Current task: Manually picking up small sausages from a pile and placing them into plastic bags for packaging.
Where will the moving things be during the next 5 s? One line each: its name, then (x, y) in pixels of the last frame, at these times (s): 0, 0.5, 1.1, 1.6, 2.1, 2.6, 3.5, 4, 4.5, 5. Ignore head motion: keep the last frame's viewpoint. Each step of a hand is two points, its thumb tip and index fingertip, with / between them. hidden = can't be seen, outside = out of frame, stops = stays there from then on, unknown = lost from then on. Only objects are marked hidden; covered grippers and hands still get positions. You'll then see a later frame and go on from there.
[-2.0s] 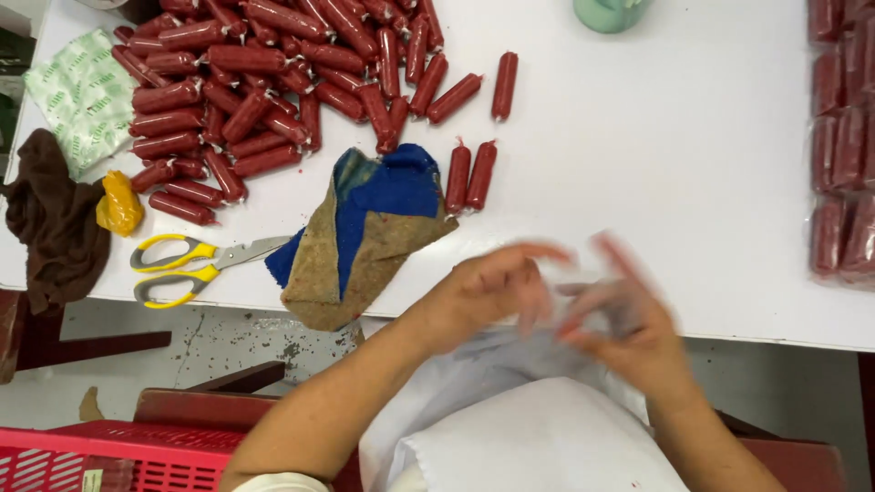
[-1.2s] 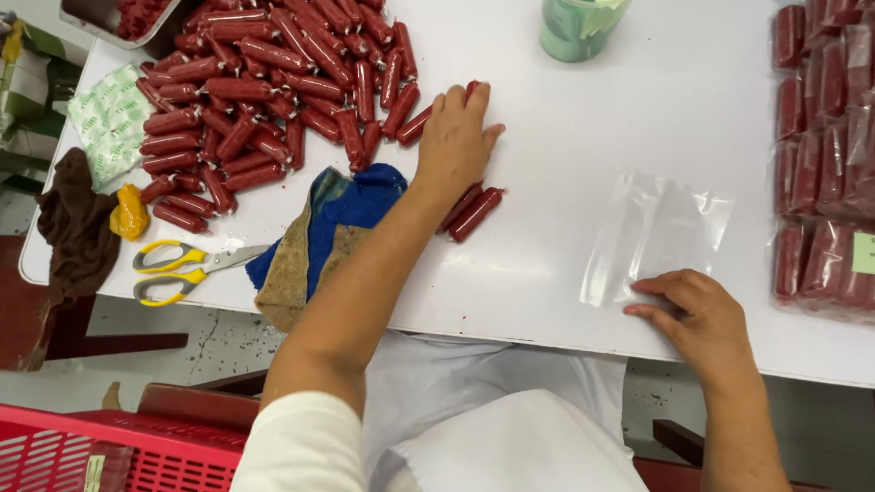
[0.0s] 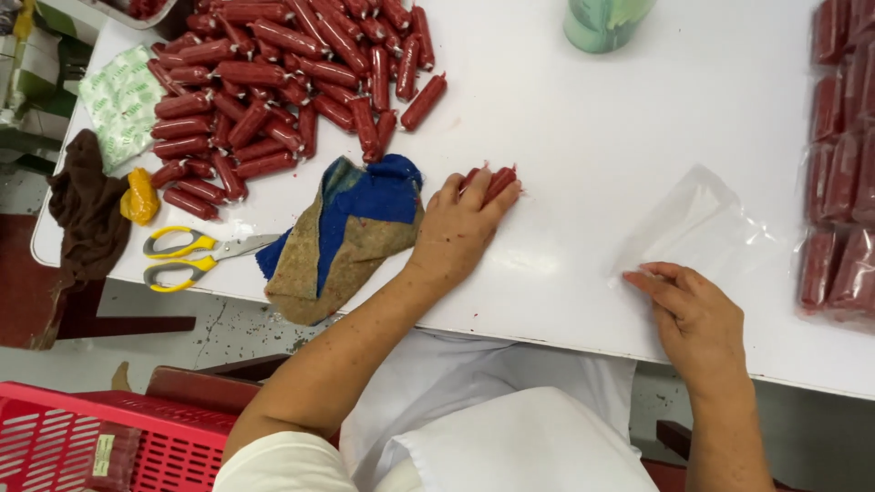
clear plastic bag: (690, 230) (599, 253) (594, 254) (604, 263) (574, 264) (562, 249) (562, 255) (552, 255) stops
bunch of red sausages: (488, 186) (531, 333) (511, 303) (557, 277) (585, 255) (590, 244) (589, 248) (583, 251) stops
red sausage: (424, 101) (424, 101) (424, 101) (424, 101) (424, 101) (424, 101) (424, 101) (461, 140) (501, 273) (545, 266)
left hand: (491, 212)/(514, 184) (535, 355)/(568, 284) (544, 322)/(539, 268) (541, 327)/(547, 239) (549, 244)/(568, 226) (562, 286)/(574, 244) (525, 297)/(533, 278) (445, 159)/(448, 132) (477, 290)/(472, 269) (491, 294)/(485, 282)
right hand: (667, 301)/(631, 279) (585, 323)/(578, 281) (551, 326)/(514, 270) (540, 320)/(530, 265) (544, 297)/(539, 274) (619, 245)/(619, 227) (603, 253)/(605, 239) (608, 255)/(601, 227) stops

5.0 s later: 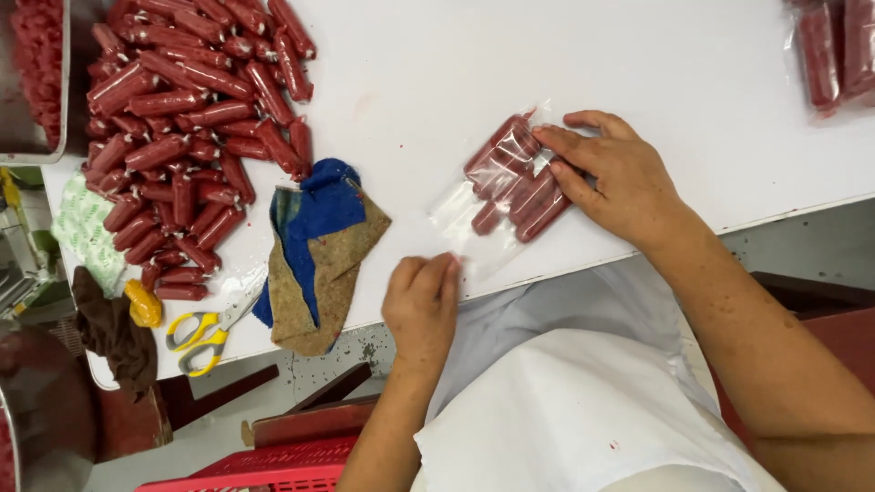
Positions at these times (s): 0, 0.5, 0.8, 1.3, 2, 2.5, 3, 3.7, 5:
clear plastic bag: (500, 191) (499, 191) (497, 197) (516, 191) (546, 215) (549, 199) (546, 166) (556, 166) (564, 170)
bunch of red sausages: (520, 175) (519, 175) (518, 179) (523, 181) (546, 198) (549, 183) (551, 137) (559, 141) (569, 170)
red sausage: (498, 208) (499, 206) (498, 208) (519, 204) (548, 199) (549, 176) (553, 128) hidden (564, 172)
left hand: (461, 259)/(449, 250) (417, 201)/(412, 199) (298, 262)/(279, 276) (321, 286)/(261, 266) (554, 309)/(508, 279) (534, 278)/(498, 263) (484, 243)/(479, 250) (596, 177)/(571, 154) (505, 174)/(441, 114)
right hand: (558, 166)/(541, 137) (558, 162)/(543, 134) (555, 166)/(545, 126) (484, 265)/(455, 228) (558, 275)/(545, 216) (529, 240)/(516, 212) (508, 181)/(498, 175) (590, 242)/(583, 237) (554, 229)/(549, 149)

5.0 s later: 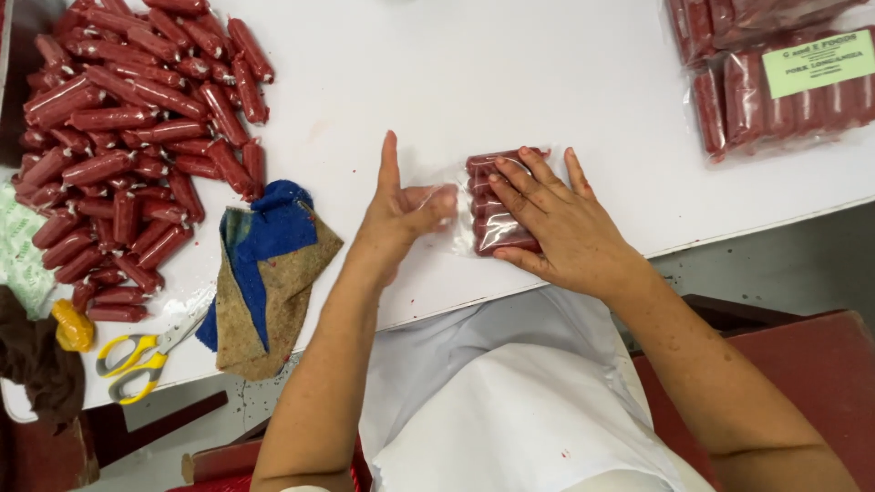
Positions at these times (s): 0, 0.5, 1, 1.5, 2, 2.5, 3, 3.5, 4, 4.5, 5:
clear plastic bag: (503, 201) (475, 204) (476, 204) (477, 204) (481, 205) (485, 196) (479, 193) (481, 195) (481, 196) (494, 196) (481, 195)
left hand: (449, 203)/(392, 145) (416, 271)/(346, 190) (364, 261)/(296, 210) (320, 251)/(312, 215) (409, 240)/(457, 230) (383, 220)/(420, 182) (321, 258)/(309, 245) (397, 207)/(392, 207) (275, 249)/(274, 242) (414, 186)/(473, 163) (351, 205)/(358, 178)

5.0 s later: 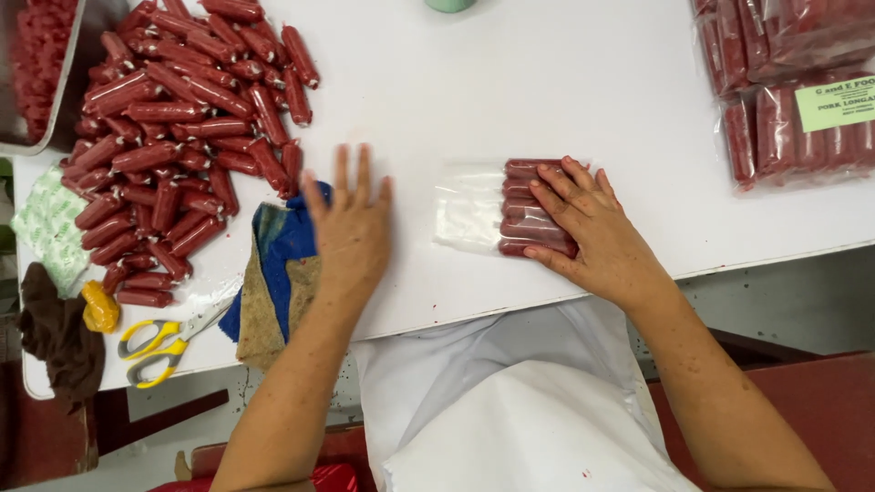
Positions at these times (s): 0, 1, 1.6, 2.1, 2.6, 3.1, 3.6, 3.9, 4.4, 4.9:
clear plastic bag: (509, 208) (507, 214) (507, 214) (507, 214) (506, 205) (522, 202) (516, 214) (503, 222) (522, 246) (498, 214)
bunch of red sausages: (540, 208) (508, 217) (508, 217) (508, 217) (529, 203) (537, 198) (541, 219) (501, 216) (526, 252) (502, 215)
red sausage: (536, 209) (513, 206) (513, 206) (521, 205) (529, 203) hidden hidden hidden hidden hidden
light green paper label: hidden hidden outside (438, 197) (481, 195) (529, 201) (531, 211) hidden hidden hidden
left hand: (382, 208)/(391, 184) (295, 292)/(272, 269) (284, 294)/(274, 290) (409, 208)/(404, 200) (456, 194)/(459, 192) (494, 202)/(501, 192) (451, 242)/(447, 238) (453, 311)/(388, 183) (510, 275)/(483, 229) (487, 241)/(490, 201)
right hand: (526, 255)/(528, 187) outside outside (440, 210)/(447, 179) (529, 276)/(534, 156) (537, 266)/(528, 164) (476, 162)/(478, 157) (555, 214)/(548, 206) (577, 227)/(592, 142) (533, 225)/(566, 145)

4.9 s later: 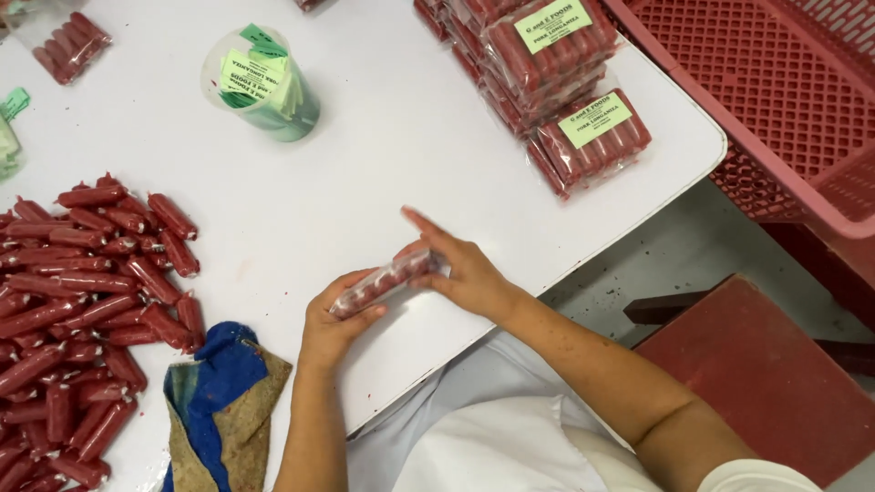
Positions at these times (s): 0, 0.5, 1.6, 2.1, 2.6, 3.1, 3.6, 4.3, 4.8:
clear plastic bag: (386, 283) (612, 121) hidden hidden hidden hidden hidden hidden hidden
bunch of red sausages: (386, 283) (610, 126) hidden hidden hidden hidden hidden hidden hidden
clear plastic bag: hidden hidden hidden hidden hidden (382, 276) (431, 257) (434, 241) (445, 231)
left hand: (384, 310)/(375, 274) (371, 297)/(374, 276) (191, 362)/(196, 361) (0, 478)/outside (52, 451)/(71, 429) (373, 366)/(355, 295) (215, 200)/(182, 184) (272, 266)/(282, 263) (181, 271)/(154, 244)
right hand: (411, 282)/(407, 212) (637, 103)/(725, 11) unknown

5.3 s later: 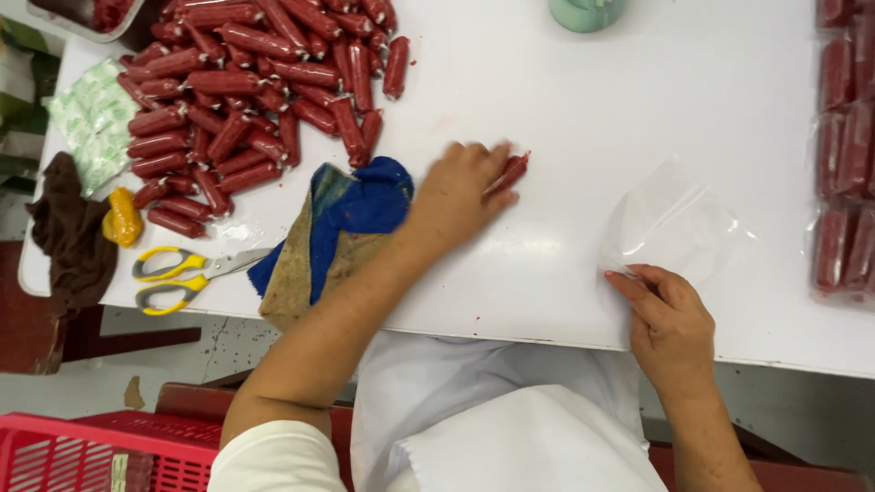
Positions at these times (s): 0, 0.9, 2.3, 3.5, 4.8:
red sausage: (506, 175) (475, 194) (492, 239) stops
red sausage: (408, 88) (415, 138) stops
red sausage: (350, 130) (350, 130) (350, 130) (350, 227) (505, 226)
left hand: (515, 197)/(505, 148) (469, 195)/(458, 205) (482, 222)/(494, 202) (350, 237)/(342, 136) (233, 96)/(237, 62)

